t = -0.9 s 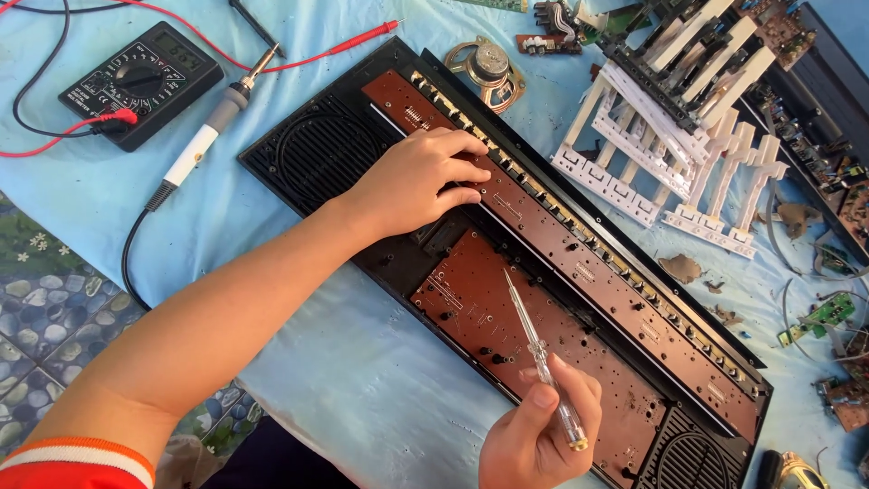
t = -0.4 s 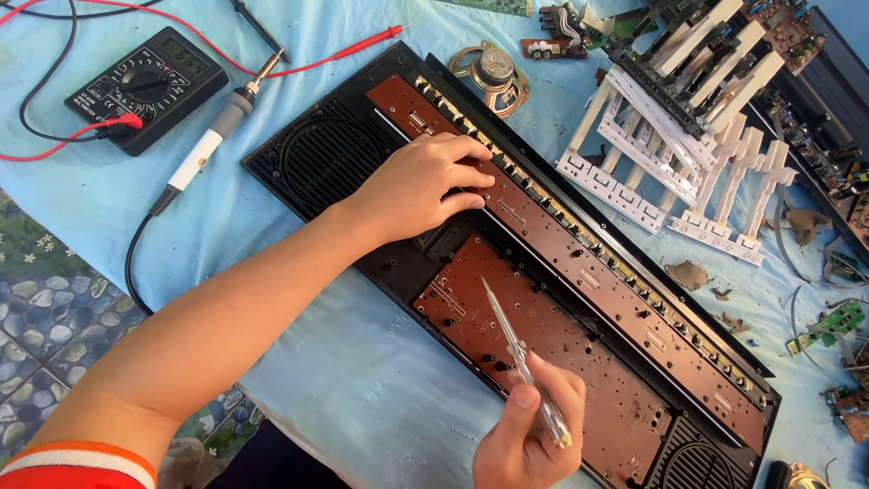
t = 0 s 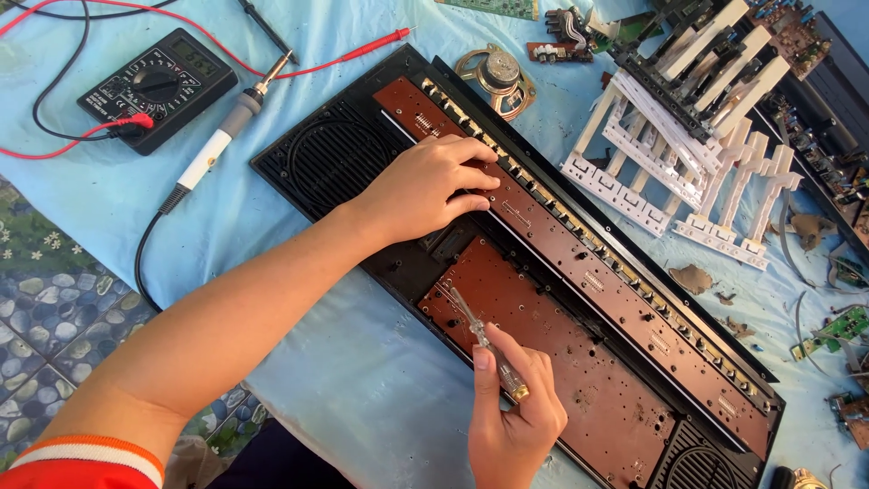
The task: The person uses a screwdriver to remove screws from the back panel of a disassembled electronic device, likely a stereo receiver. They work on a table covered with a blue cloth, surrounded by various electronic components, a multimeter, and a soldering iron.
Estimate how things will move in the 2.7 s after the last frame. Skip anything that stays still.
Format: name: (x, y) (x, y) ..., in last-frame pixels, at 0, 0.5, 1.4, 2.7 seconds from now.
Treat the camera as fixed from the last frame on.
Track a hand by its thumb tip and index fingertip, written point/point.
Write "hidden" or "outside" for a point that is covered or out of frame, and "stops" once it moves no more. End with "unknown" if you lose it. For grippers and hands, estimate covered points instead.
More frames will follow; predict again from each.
clear-handled tester screwdriver: (487, 341) (489, 346) (559, 377) (552, 385)
left hand: (488, 204)/(495, 183) (488, 205)/(496, 186) (469, 283)/(504, 170) (437, 273)/(435, 235)
right hand: (482, 350)/(487, 332) (498, 355)/(489, 341) (565, 410)/(561, 376) (560, 426)/(554, 386)

